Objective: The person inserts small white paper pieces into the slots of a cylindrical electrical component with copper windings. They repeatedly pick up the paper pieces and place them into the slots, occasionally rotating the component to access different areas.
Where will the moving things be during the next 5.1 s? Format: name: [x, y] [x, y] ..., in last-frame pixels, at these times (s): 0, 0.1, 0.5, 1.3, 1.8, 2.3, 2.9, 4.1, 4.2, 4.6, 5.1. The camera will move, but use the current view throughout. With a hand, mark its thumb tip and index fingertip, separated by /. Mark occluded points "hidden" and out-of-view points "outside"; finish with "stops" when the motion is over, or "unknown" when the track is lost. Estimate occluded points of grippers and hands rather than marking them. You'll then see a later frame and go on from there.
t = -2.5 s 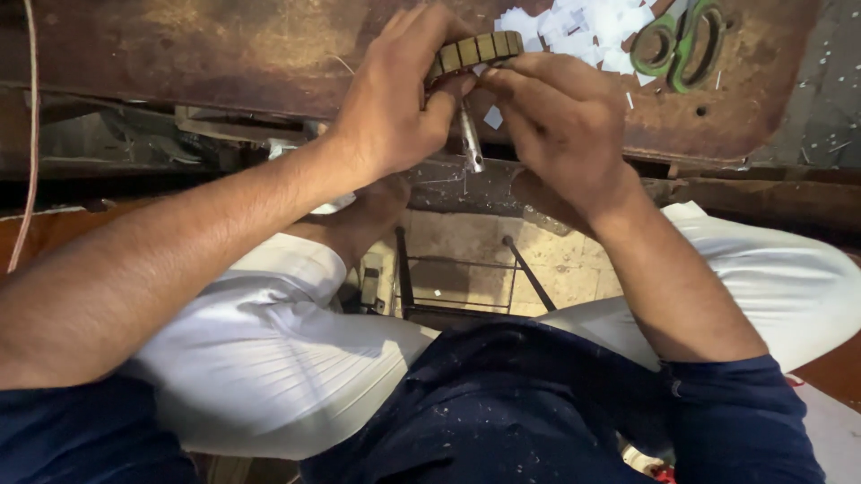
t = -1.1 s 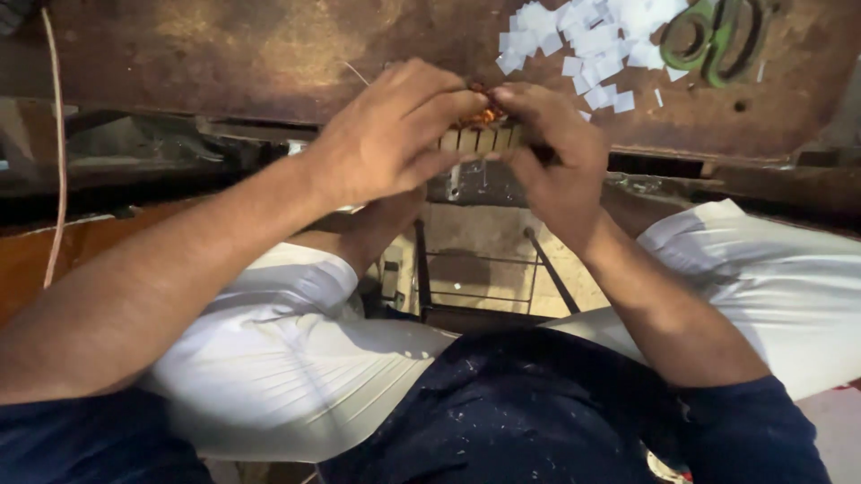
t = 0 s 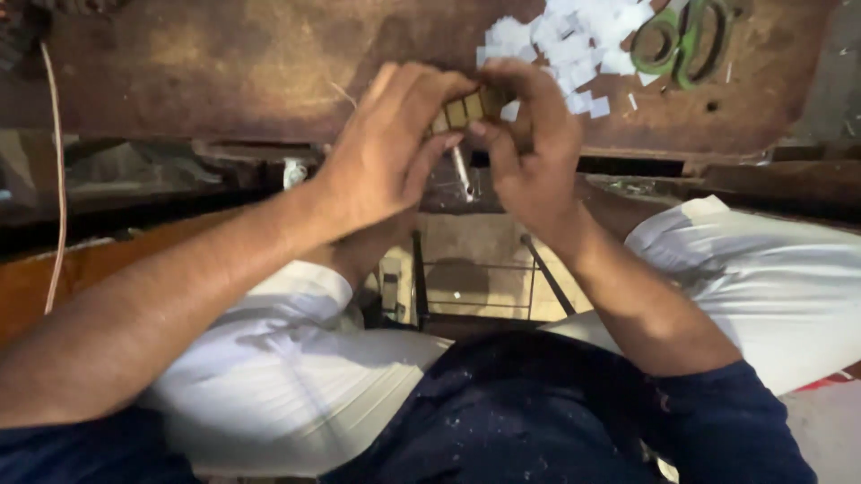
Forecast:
copper-wound stator with metal shaft: [461, 112] [468, 116] [454, 83] [457, 88] [458, 90] [437, 98] [444, 99] [434, 111] [434, 112] [439, 100] [441, 96]
small white paper piece: hidden hidden hidden hidden [556, 15] [487, 78] [479, 77] [455, 144] [448, 149] [461, 121] [456, 111]
left hand: [447, 141]/[465, 84] [445, 138]/[461, 82] [436, 107]/[444, 56] [439, 109]/[448, 60] [443, 117]/[452, 67] [471, 86]/[462, 80] [468, 87]/[466, 73] [429, 134]/[438, 84] [425, 135]/[440, 91] [434, 131]/[445, 85] [437, 114]/[439, 82]
right hand: [489, 129]/[495, 83] [487, 123]/[492, 83] [521, 95]/[528, 47] outside [558, 15]/outside [509, 77]/[501, 56] [494, 59]/[483, 56] [471, 143]/[473, 143] [471, 150]/[466, 149] [474, 135]/[474, 131] [478, 123]/[468, 117]

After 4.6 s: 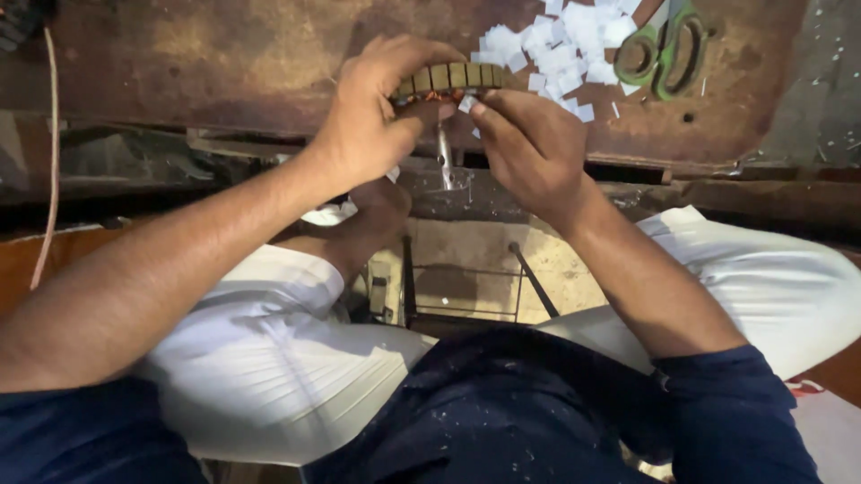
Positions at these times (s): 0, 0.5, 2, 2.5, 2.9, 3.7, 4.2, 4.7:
copper-wound stator with metal shaft: [447, 83] [449, 81] [466, 133] [458, 97] [456, 87] [463, 77] [461, 75] [475, 81]
small white paper piece: hidden hidden hidden hidden hidden [548, 27] [517, 56] [510, 70]
left hand: [441, 114]/[453, 68] [444, 98]/[447, 66] [448, 159]/[457, 106] [460, 121]/[465, 72] [449, 103]/[462, 55] [446, 99]/[448, 49] [495, 82]/[491, 44] [498, 68]/[494, 60]
right hand: [478, 119]/[479, 113] [482, 106]/[474, 97] [494, 150]/[493, 104] [484, 114]/[501, 87] [482, 100]/[498, 75] [548, 34]/[554, 5] [535, 58]/[533, 46] [520, 78]/[507, 64]

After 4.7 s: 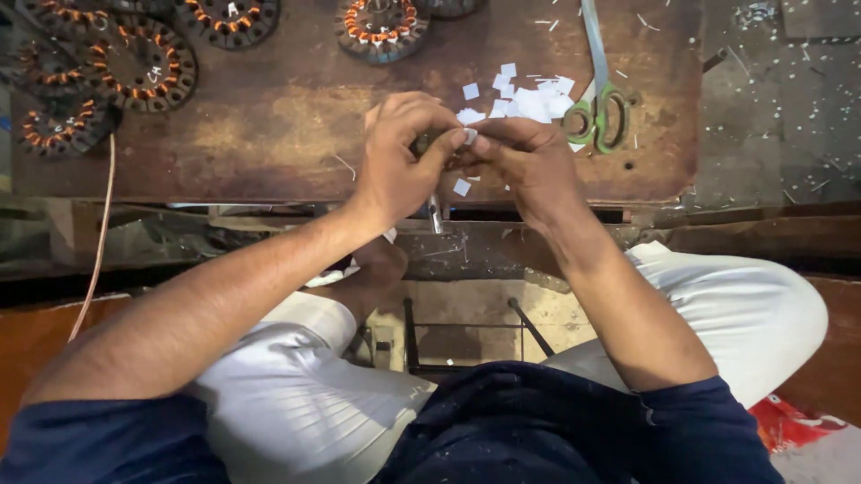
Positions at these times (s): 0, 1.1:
copper-wound stator with metal shaft: [441, 145] [419, 133]
left hand: [458, 135]/[455, 129] [405, 152]/[406, 114]
right hand: [479, 141]/[469, 132] [487, 143]/[492, 137]

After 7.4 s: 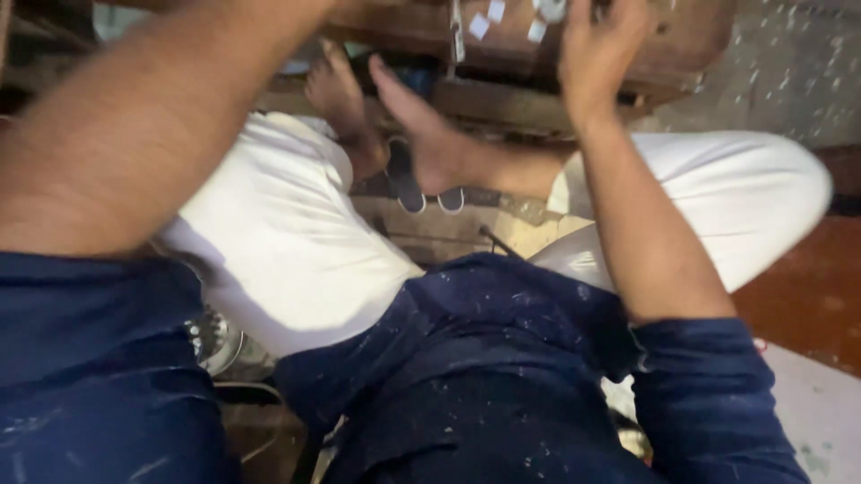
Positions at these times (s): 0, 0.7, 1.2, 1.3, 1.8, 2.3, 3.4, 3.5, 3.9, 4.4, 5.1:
copper-wound stator with metal shaft: hidden outside outside outside outside outside [510, 21] [504, 43] [506, 28] outside outside
small white paper piece: hidden [514, 15] [509, 22] [510, 15] [519, 1] outside [508, 37] hidden hidden hidden hidden
left hand: outside/[441, 4] [490, 5]/outside [496, 7]/outside [502, 5]/outside outside [495, 2]/outside [494, 48]/outside [483, 62]/[506, 1] [480, 75]/[503, 5] outside outside
right hand: outside [521, 27]/[531, 12] [521, 33]/[525, 22] [520, 23]/[527, 11] [529, 19]/outside [539, 15]/outside [524, 44]/[549, 3] [517, 65]/[531, 18] [523, 56]/[530, 16] [530, 31]/outside [582, 75]/[588, 66]

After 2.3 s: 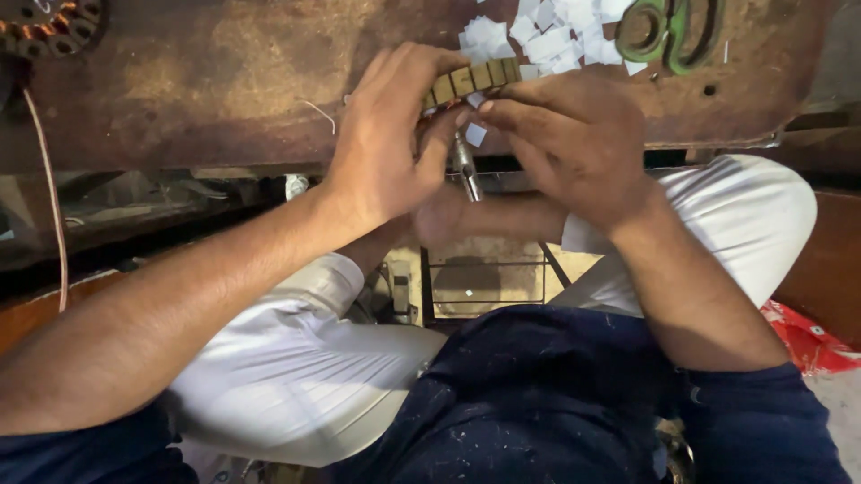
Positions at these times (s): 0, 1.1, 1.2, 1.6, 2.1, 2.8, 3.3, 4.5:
copper-wound stator with metal shaft: [465, 86] [472, 136] [472, 155] [471, 133] [474, 79] [455, 77] [440, 78] [440, 71]
small white paper piece: [475, 100] [475, 150] hidden hidden hidden hidden hidden hidden
left hand: [449, 114]/[454, 70] [458, 169]/[461, 108] [450, 179]/[460, 122] [451, 188]/[459, 118] [447, 109]/[468, 40] [444, 98]/[447, 39] [426, 104]/[433, 51] [427, 102]/[430, 46]
right hand: [508, 120]/[489, 106] [497, 149]/[519, 105] [496, 165]/[502, 115] [500, 155]/[498, 118] [505, 117]/[536, 50] [592, 112]/[598, 99] [574, 144]/[604, 79] [546, 167]/[578, 76]

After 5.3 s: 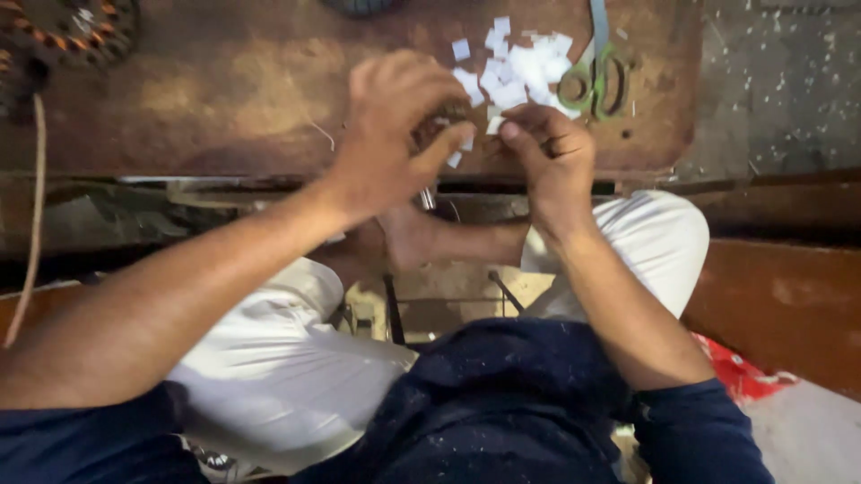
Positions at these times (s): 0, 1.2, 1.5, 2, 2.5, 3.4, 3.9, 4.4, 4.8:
copper-wound stator with metal shaft: [433, 124] [428, 133] [405, 130] [411, 136] [413, 127] [414, 125] [425, 142] [436, 172] [418, 112]
small white paper piece: [495, 125] [454, 122] [446, 153] [426, 159] [431, 141] [426, 133] [432, 149] hidden hidden
left hand: [459, 135]/[457, 98] [459, 124]/[451, 107] [400, 149]/[401, 105] [403, 153]/[417, 116] [405, 147]/[413, 110] [408, 145]/[400, 111] [429, 168]/[420, 129] [425, 199]/[420, 154] [411, 137]/[421, 88]
right hand: [508, 130]/[505, 127] [459, 133]/[456, 109] [461, 162]/[460, 154] [450, 165]/[441, 158] [451, 159]/[441, 146] [456, 145]/[442, 137] [467, 144]/[475, 123] [456, 188]/[457, 159] [427, 160]/[449, 122]

